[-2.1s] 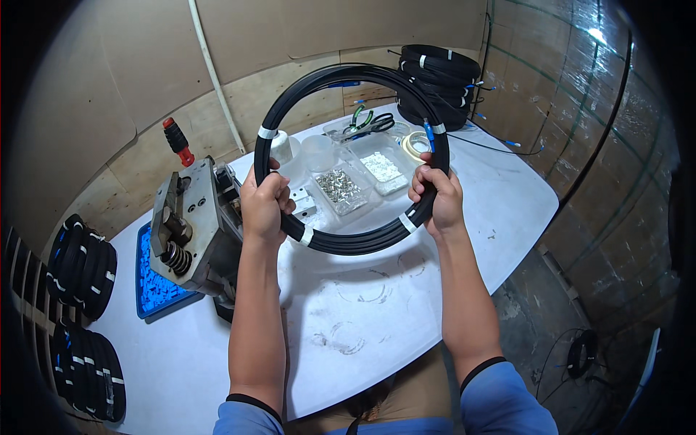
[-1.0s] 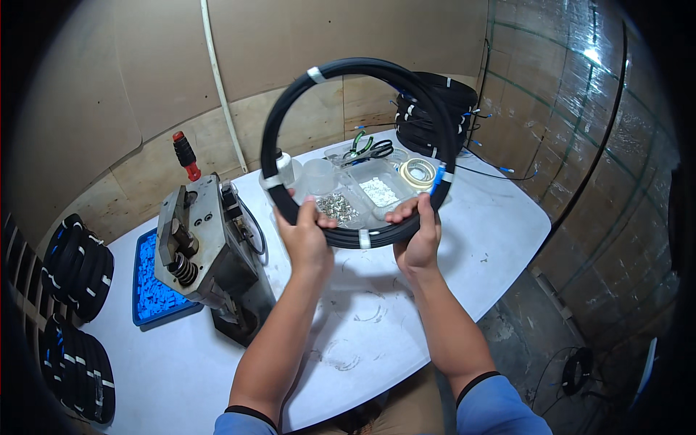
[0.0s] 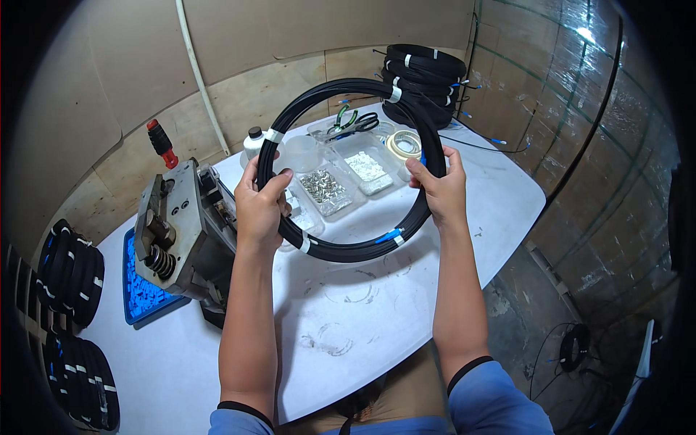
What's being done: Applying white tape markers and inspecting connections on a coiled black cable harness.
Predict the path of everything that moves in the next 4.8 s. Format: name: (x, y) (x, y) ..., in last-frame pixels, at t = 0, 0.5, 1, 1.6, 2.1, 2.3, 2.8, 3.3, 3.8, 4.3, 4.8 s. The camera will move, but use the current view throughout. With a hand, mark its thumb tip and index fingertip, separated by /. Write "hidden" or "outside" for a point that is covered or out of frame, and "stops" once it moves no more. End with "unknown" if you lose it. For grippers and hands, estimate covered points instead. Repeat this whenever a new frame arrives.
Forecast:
coiled black cable with white tape and blue connectors: (351, 170) (346, 169) (348, 160) (346, 163) (349, 157) (358, 132) (340, 119) (343, 148) (348, 153) (358, 150) (352, 151)
left hand: (289, 172)/(281, 156) (280, 167)/(268, 150) (285, 168)/(283, 175) (281, 173)/(274, 175) (250, 157)/(277, 156) (253, 176)/(291, 160) (287, 185)/(278, 184) (280, 171)/(276, 181) (285, 176)/(278, 188) (302, 190)/(297, 168) (290, 180)/(285, 175)
right hand: (405, 161)/(427, 154) (411, 167)/(415, 156) (413, 168)/(416, 157) (414, 171)/(413, 159) (417, 168)/(419, 158) (420, 169)/(424, 156) (393, 173)/(395, 165) (412, 161)/(412, 165) (414, 164)/(415, 162) (422, 169)/(424, 161) (418, 171)/(423, 163)

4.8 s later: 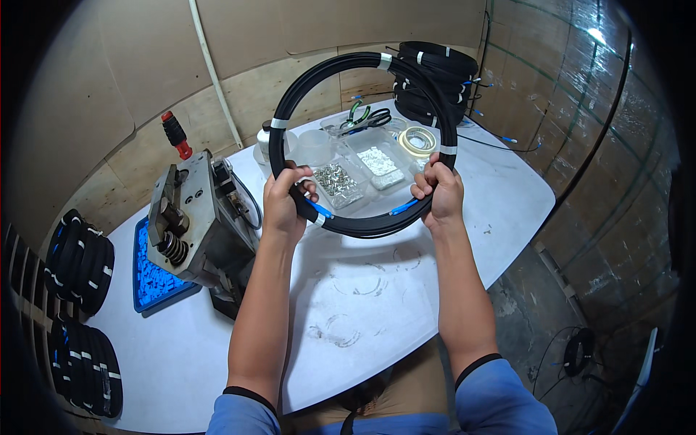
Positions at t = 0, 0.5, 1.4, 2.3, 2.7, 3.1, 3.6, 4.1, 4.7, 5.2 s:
coiled black cable with white tape and blue connectors: (363, 145) (341, 169) (362, 137) (367, 129) (362, 134) (355, 135) (352, 139) (342, 127) (357, 156) (357, 166)
left hand: (302, 172)/(297, 167) (269, 171)/(262, 173) (301, 161)/(299, 170) (292, 155)/(296, 160) (294, 160)/(292, 167) (284, 160)/(285, 168) (255, 149)/(275, 147) (287, 174)/(278, 161) (291, 173)/(287, 160) (295, 172)/(291, 167)
right hand: (428, 166)/(433, 158) (430, 158)/(416, 146) (429, 165)/(435, 158) (438, 166)/(442, 160) (431, 169)/(435, 160) (422, 170)/(424, 154) (418, 169)/(422, 157) (436, 152)/(422, 139) (431, 157)/(423, 145) (426, 157)/(420, 150)

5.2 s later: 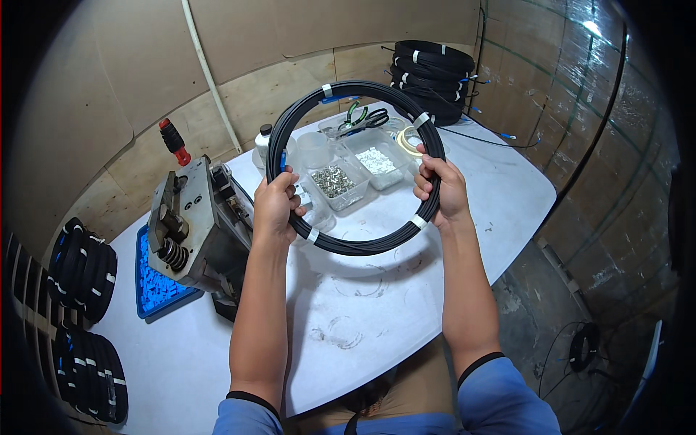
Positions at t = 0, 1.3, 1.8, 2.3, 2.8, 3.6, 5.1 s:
coiled black cable with white tape and blue connectors: (356, 167) (356, 152) (359, 161) (368, 170) (373, 151) (361, 182) (361, 179)
left hand: (294, 176)/(290, 171) (297, 176)/(290, 165) (296, 173)/(289, 161) (261, 149)/(294, 153) (308, 169)/(311, 186) (293, 160)/(298, 175) (290, 157)/(297, 169)
right hand: (425, 156)/(418, 149) (444, 143)/(425, 146) (435, 144)/(429, 149) (457, 159)/(452, 120) (465, 144)/(453, 131) (444, 145)/(432, 141) (445, 148)/(433, 140)

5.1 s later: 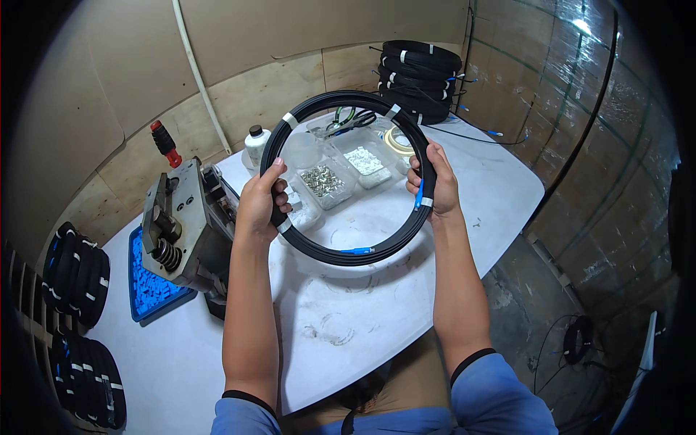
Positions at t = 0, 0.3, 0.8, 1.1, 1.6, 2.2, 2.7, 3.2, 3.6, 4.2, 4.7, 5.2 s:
coiled black cable with white tape and blue connectors: (348, 178) (349, 179) (350, 179) (349, 179) (348, 181) (350, 183) (355, 190) (375, 217) (377, 233) (380, 256) (385, 219) (374, 253)
left hand: (279, 158)/(286, 170) (280, 160)/(287, 172) (282, 161)/(288, 173) (282, 161)/(287, 173) (283, 161)/(282, 175) (287, 164)/(284, 177) (290, 161)/(290, 176) (291, 188)/(302, 199) (285, 201)/(297, 211) (288, 219)/(300, 224) (300, 268)/(303, 245) (282, 264)/(280, 230)
right hand: (431, 146)/(419, 139) (432, 147)/(421, 139) (432, 146)/(422, 139) (433, 145)/(420, 139) (432, 146)/(420, 144) (429, 148)/(419, 144) (439, 165)/(431, 164) (463, 181)/(452, 175) (475, 194)/(465, 185) (452, 246)/(458, 232) (451, 259)/(460, 251) (493, 207)/(469, 182)

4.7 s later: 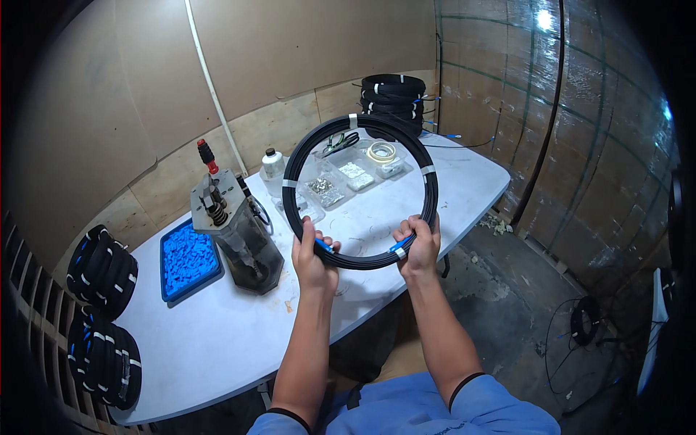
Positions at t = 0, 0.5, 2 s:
coiled black cable with white tape and blue connectors: (360, 191) (354, 212) (369, 197)
left hand: (306, 226)/(308, 217) (294, 226)/(292, 207) (279, 209)/(291, 199)
right hand: (412, 217)/(419, 212) (425, 169)/(414, 162) (426, 202)/(427, 190)

